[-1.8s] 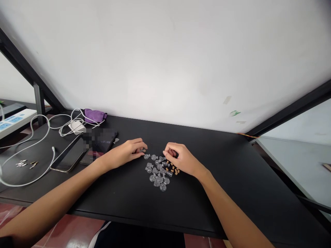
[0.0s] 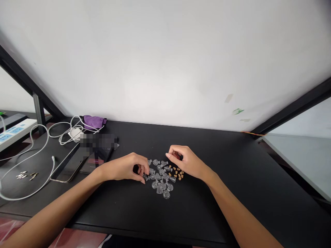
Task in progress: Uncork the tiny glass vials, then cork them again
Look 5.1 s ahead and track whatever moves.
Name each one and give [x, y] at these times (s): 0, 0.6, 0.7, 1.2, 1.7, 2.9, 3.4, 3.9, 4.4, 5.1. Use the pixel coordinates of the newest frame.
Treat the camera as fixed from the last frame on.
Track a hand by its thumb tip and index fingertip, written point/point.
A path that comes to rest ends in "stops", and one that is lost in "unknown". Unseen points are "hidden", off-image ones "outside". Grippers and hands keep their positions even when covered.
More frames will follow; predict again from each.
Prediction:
tiny tan cork: hidden hidden [177, 178] [179, 194] stops
left hand: [147, 184]/[147, 177] [153, 161]/[151, 166] [152, 157]/[152, 161] [150, 156]/[154, 154] [150, 148]/[154, 137] [151, 145]/[156, 138] [152, 147]/[158, 140] unknown
right hand: [166, 154]/[175, 160] [179, 180]/[182, 178] [180, 182]/[181, 179] [175, 155]/[180, 158] [175, 132]/[170, 130] [173, 130]/[167, 131] [173, 131]/[167, 133] [173, 132]/[166, 135] stops

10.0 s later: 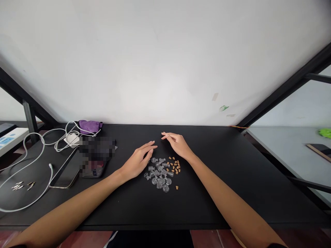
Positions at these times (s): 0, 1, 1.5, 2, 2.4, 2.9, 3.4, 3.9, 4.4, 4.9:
left hand: [153, 150]/[158, 147] [154, 150]/[158, 147] [154, 150]/[158, 147] [155, 153]/[159, 149] [155, 154]/[160, 152] [163, 172]/[168, 153] [168, 190]/[178, 169] [167, 190]/[176, 176] [161, 169]/[170, 163] [159, 164]/[168, 159]
right hand: [165, 134]/[161, 140] [165, 135]/[161, 140] [165, 135]/[161, 140] [164, 135]/[160, 140] [166, 136]/[161, 138] [179, 166]/[183, 149] [173, 187]/[179, 159] [173, 180]/[174, 152] [175, 141]/[170, 135] [175, 135]/[169, 132]

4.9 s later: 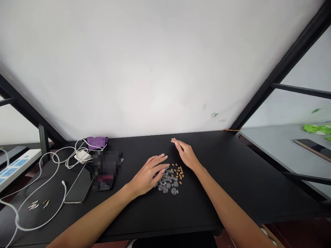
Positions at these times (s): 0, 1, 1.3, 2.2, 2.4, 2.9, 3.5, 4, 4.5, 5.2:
tiny tan cork: hidden hidden hidden hidden hidden hidden [172, 165] [169, 158] [163, 158] [163, 159]
left hand: [164, 171]/[171, 165] [160, 165]/[165, 162] [158, 164]/[164, 161] [160, 166]/[165, 164] [165, 174]/[171, 172] [174, 197]/[179, 191] [160, 160]/[161, 159] [159, 160]/[159, 157] [160, 161]/[160, 159] [161, 162]/[160, 160]
right hand: [175, 143]/[169, 141] [176, 143]/[170, 143] [176, 142]/[170, 144] [172, 145]/[167, 149] [167, 143]/[163, 148] [169, 143]/[165, 148] [172, 166]/[173, 164] [169, 159]/[170, 159] [165, 159]/[164, 157] [164, 160]/[163, 158]

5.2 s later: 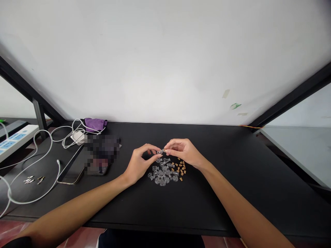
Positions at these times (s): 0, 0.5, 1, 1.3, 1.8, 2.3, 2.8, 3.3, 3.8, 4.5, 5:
tiny slender glass vial: hidden hidden hidden hidden hidden [159, 160] [159, 160] [159, 159] [158, 155] [155, 150] [157, 151]
left hand: [162, 154]/[161, 151] [161, 154]/[161, 152] [162, 155]/[163, 154] [162, 156]/[163, 154] [159, 151]/[162, 146] [154, 149]/[159, 146] [159, 157]/[163, 157] [160, 158]/[163, 160] [158, 156]/[160, 155] [154, 151]/[157, 149] [158, 153]/[158, 150]
right hand: [166, 153]/[165, 150] [166, 157]/[166, 153] [166, 159]/[165, 158] [166, 158]/[165, 158] [166, 148]/[165, 147] [165, 147]/[166, 148] [168, 145]/[167, 148] [169, 143]/[168, 148] [169, 142]/[169, 147] [177, 156]/[179, 156] [176, 159]/[179, 160]

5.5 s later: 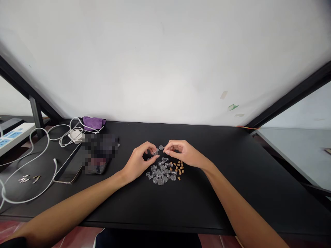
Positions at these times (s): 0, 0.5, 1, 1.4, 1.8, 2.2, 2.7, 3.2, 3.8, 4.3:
left hand: [158, 155]/[156, 153] [159, 157]/[158, 155] [160, 162]/[159, 160] [160, 161]/[160, 158] [160, 160]/[159, 158] [160, 160]/[159, 158] [160, 160]/[159, 157] [159, 157]/[158, 155] [159, 155]/[159, 152] [158, 154]/[160, 151]

